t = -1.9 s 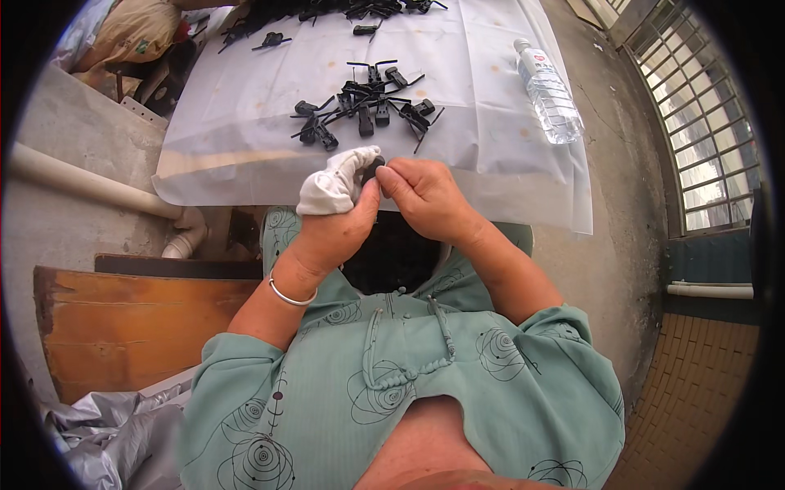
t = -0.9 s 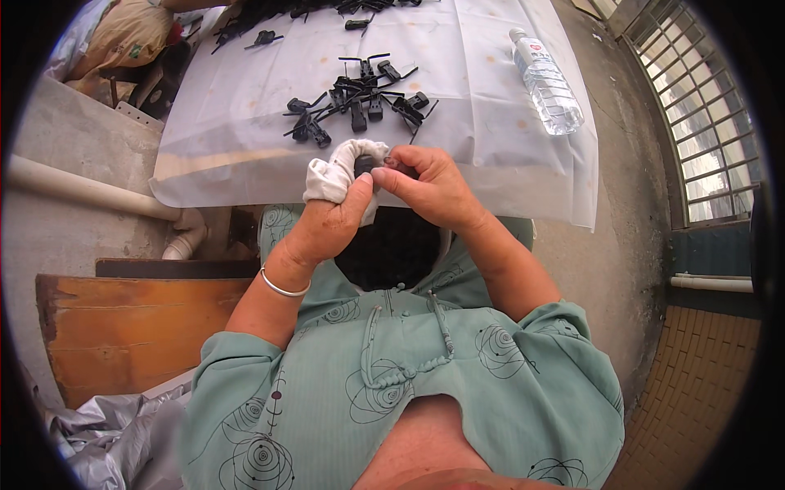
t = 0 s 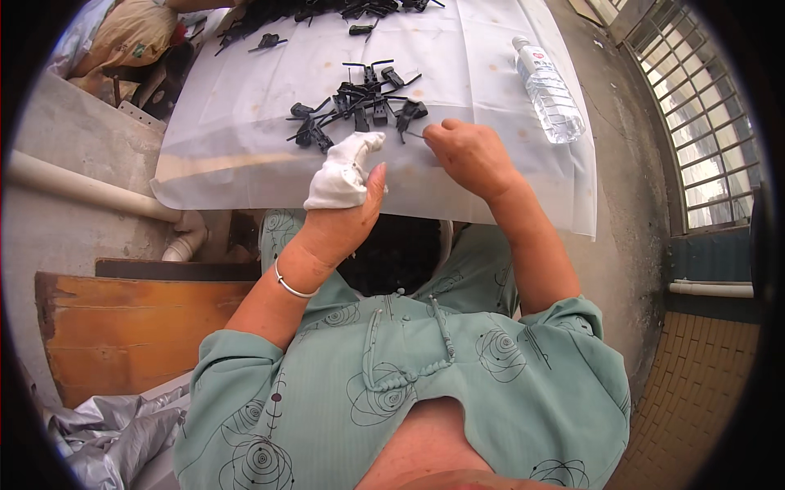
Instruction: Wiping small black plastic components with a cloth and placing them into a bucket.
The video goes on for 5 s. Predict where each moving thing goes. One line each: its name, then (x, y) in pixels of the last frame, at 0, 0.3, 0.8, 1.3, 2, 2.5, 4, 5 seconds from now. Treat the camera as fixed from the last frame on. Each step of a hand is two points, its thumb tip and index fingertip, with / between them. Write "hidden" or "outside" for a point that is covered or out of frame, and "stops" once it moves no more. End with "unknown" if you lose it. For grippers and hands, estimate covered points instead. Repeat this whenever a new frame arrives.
black plastic component: (404, 120) (385, 158) (375, 159) (370, 175) (366, 176) (370, 177) hidden hidden
black plastic component: (415, 110) (415, 110) (415, 110) (415, 110) (415, 110) (415, 110) (368, 169) (356, 175)
left hand: (385, 169)/(378, 146) (386, 164)/(384, 145) (376, 175)/(376, 152) (369, 184)/(370, 160) (370, 189)/(381, 162) (373, 188)/(378, 169) (374, 180)/(375, 163) (363, 184)/(375, 162)
right hand: (440, 135)/(437, 130) (400, 179)/(399, 175) (380, 168)/(388, 179) (371, 168)/(365, 191) (382, 182)/(386, 171) (373, 184)/(381, 194) (378, 171)/(386, 185) (370, 185)/(378, 190)

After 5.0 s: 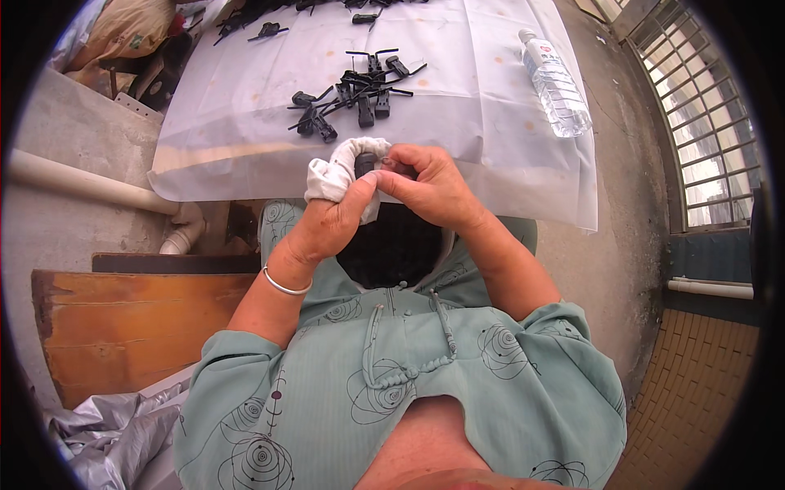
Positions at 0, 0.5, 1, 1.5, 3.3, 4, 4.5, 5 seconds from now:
white cloth: (332, 174) (323, 189) (267, 178) (314, 177) (316, 180) (307, 187) (311, 169) (312, 167)
black plastic component: (365, 164) (346, 177) hidden hidden hidden hidden hidden hidden
black plastic component: (325, 129) (325, 129) (324, 127) (358, 174) (342, 173) hidden hidden hidden
black plastic component: (365, 113) (365, 113) (365, 113) (365, 113) (365, 113) (364, 112) (354, 168) (359, 181)
left hand: (368, 174)/(380, 152) (352, 184)/(356, 163) (305, 169)/(309, 152) (357, 186)/(360, 166) (354, 188)/(369, 165) (349, 188)/(347, 159) (339, 165)/(359, 156) (343, 171)/(363, 150)
right hand: (375, 176)/(383, 181) (358, 178)/(368, 190) (330, 145)/(347, 132) (363, 182)/(368, 171) (355, 173)/(368, 176) (356, 123)/(380, 117) (384, 173)/(363, 149) (358, 207)/(352, 178)

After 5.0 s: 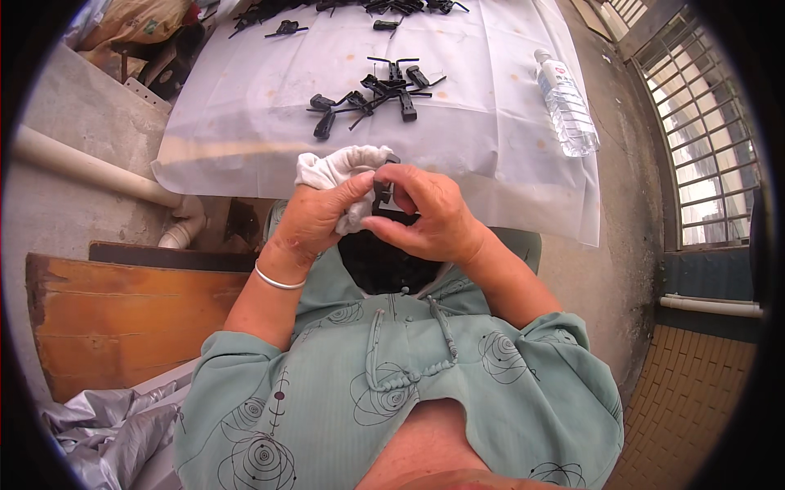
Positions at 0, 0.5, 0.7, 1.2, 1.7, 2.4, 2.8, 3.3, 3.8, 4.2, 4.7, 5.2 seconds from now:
white cloth: (334, 169) (337, 171) (334, 175) (337, 186) (317, 170) (340, 183) (342, 184) (328, 154) (330, 163) (330, 166) (335, 175) (338, 176)
black plastic component: (383, 186) (389, 172) (388, 175) (377, 176) (353, 161) (365, 168) hidden hidden hidden hidden hidden hidden
black plastic component: (374, 85) (374, 85) (374, 85) (374, 85) (374, 85) (374, 85) (374, 85) (369, 140) (380, 163) (377, 156) (376, 165) (372, 166)
left hand: (365, 175)/(384, 156) (381, 171)/(390, 159) (379, 173)/(384, 154) (378, 185)/(379, 159) (357, 167)/(357, 143) (370, 179)/(376, 159) (382, 191)/(388, 164) (373, 148)/(373, 133) (377, 176)/(390, 147) (384, 176)/(384, 149) (378, 176)/(381, 148) (373, 175)/(379, 145)
right hand: (377, 212)/(374, 182) (375, 200)/(379, 185) (390, 167)/(404, 167) (382, 176)/(389, 192) (387, 186)/(388, 179) (373, 175)/(382, 187) (409, 91)/(416, 88) (388, 164)/(394, 159) (375, 168)/(398, 167) (383, 156)/(398, 167) (383, 165)/(389, 185) (380, 162)/(379, 183)

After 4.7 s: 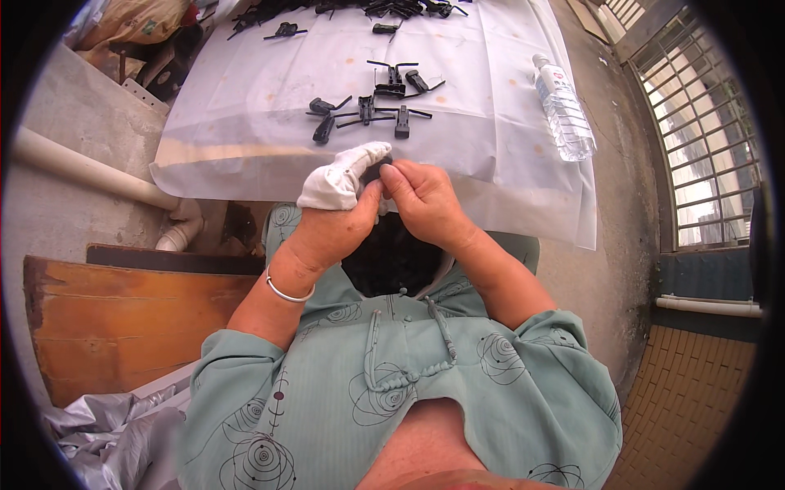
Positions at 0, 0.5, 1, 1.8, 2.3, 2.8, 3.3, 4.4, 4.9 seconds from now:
white cloth: (335, 180) (338, 181) (321, 167) (338, 178) (336, 179) (342, 193) (330, 179) (335, 182) (322, 170)
black plastic component: (375, 170) (371, 171) (360, 156) (371, 174) (372, 174) (367, 181) hidden hidden hidden
black plastic component: (402, 122) (402, 122) (402, 122) (402, 122) (402, 122) (402, 122) (414, 116) (374, 167) (353, 158)
left hand: (377, 181)/(380, 153) (372, 180)/(378, 150) (371, 165)/(364, 143) (375, 188)/(389, 167) (373, 191)/(386, 172) (371, 191)/(373, 171) (369, 178)/(376, 164) (374, 177)/(375, 150) (362, 165)/(364, 145)
right hand: (382, 170)/(388, 190) (379, 167)/(378, 187) (385, 195)/(384, 182) (384, 176)/(392, 179) (380, 178)/(387, 187) (370, 185)/(376, 195) (403, 129)/(425, 125) (377, 172)/(384, 184) (388, 190)/(388, 181)

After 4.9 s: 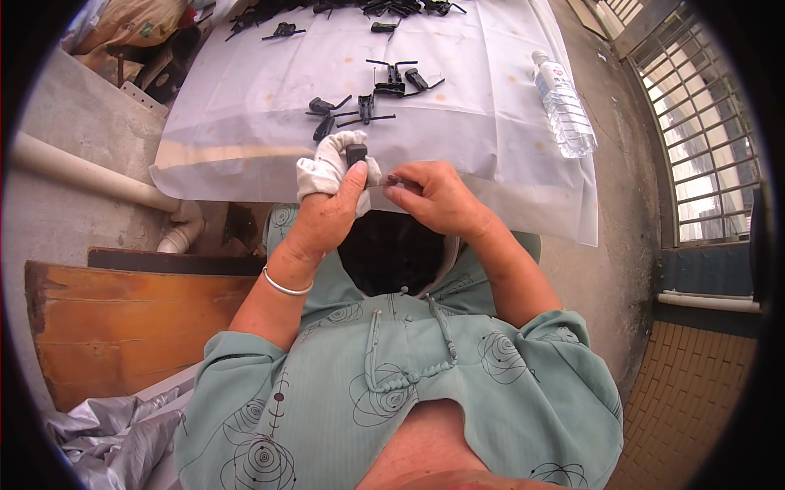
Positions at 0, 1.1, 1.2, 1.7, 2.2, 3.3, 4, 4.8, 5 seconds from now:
white cloth: (324, 168) (334, 179) (328, 171) (342, 159) (345, 175) (350, 174) (330, 150) (340, 165) (337, 171)
black plastic component: (365, 108) (365, 108) (368, 108) (392, 156) (382, 162) (376, 162) hidden hidden hidden
black plastic component: (389, 88) (389, 88) (389, 88) (389, 88) (389, 88) (389, 88) (385, 122) (392, 160) (383, 156)
left hand: (364, 163)/(367, 143) (372, 183)/(376, 156) (369, 171)/(369, 145) (385, 161)/(391, 144) (383, 168)/(385, 144) (378, 174)/(385, 153) (370, 143)/(366, 120) (385, 174)/(388, 151) (383, 171)/(384, 146)
right hand: (390, 188)/(390, 178) (399, 114)/(407, 113) (394, 124)/(401, 120) (393, 154)/(403, 158) (387, 158)/(392, 173) (382, 168)/(391, 182) (406, 154)/(416, 158) (389, 153)/(395, 164) (389, 164)/(395, 177)

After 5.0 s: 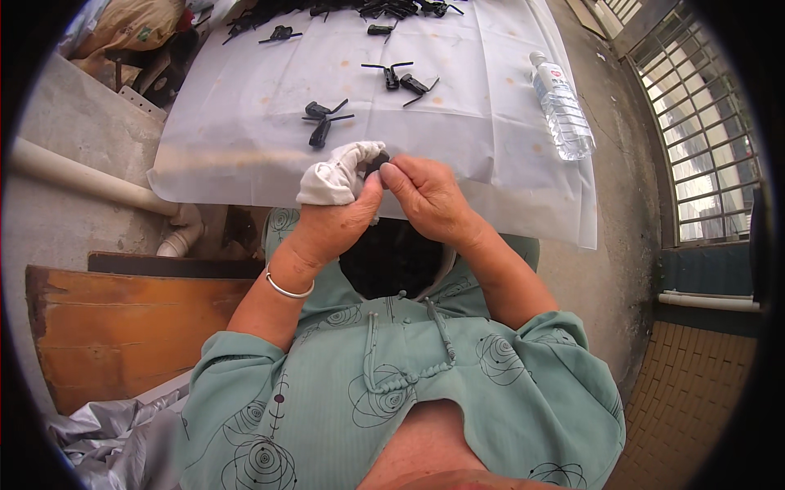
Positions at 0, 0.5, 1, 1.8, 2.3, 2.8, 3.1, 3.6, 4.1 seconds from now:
white cloth: (332, 178) (336, 183) (332, 177) (314, 181) (330, 210) (292, 167) (300, 163) (303, 172) (298, 170)
black plastic component: (377, 163) (370, 170) (361, 169) (329, 169) hidden hidden hidden hidden hidden
black plastic component: (320, 134) (320, 134) (320, 134) (320, 134) (320, 134) (335, 136) (339, 147) (342, 151) (334, 149)
left hand: (378, 176)/(379, 152) (375, 178)/(375, 155) (366, 178)/(375, 156) (346, 182)/(353, 165) (365, 222)/(370, 184) (310, 152)/(326, 145) (337, 149)/(339, 131) (347, 164)/(346, 137) (349, 160)/(338, 129)
right hand: (384, 170)/(391, 183) (375, 166)/(372, 186) (379, 175)/(384, 173) (351, 174)/(358, 191) (366, 122)/(373, 125) (363, 159)/(361, 150) (360, 183)/(366, 165) (353, 154)/(366, 170) (355, 153)/(357, 169)

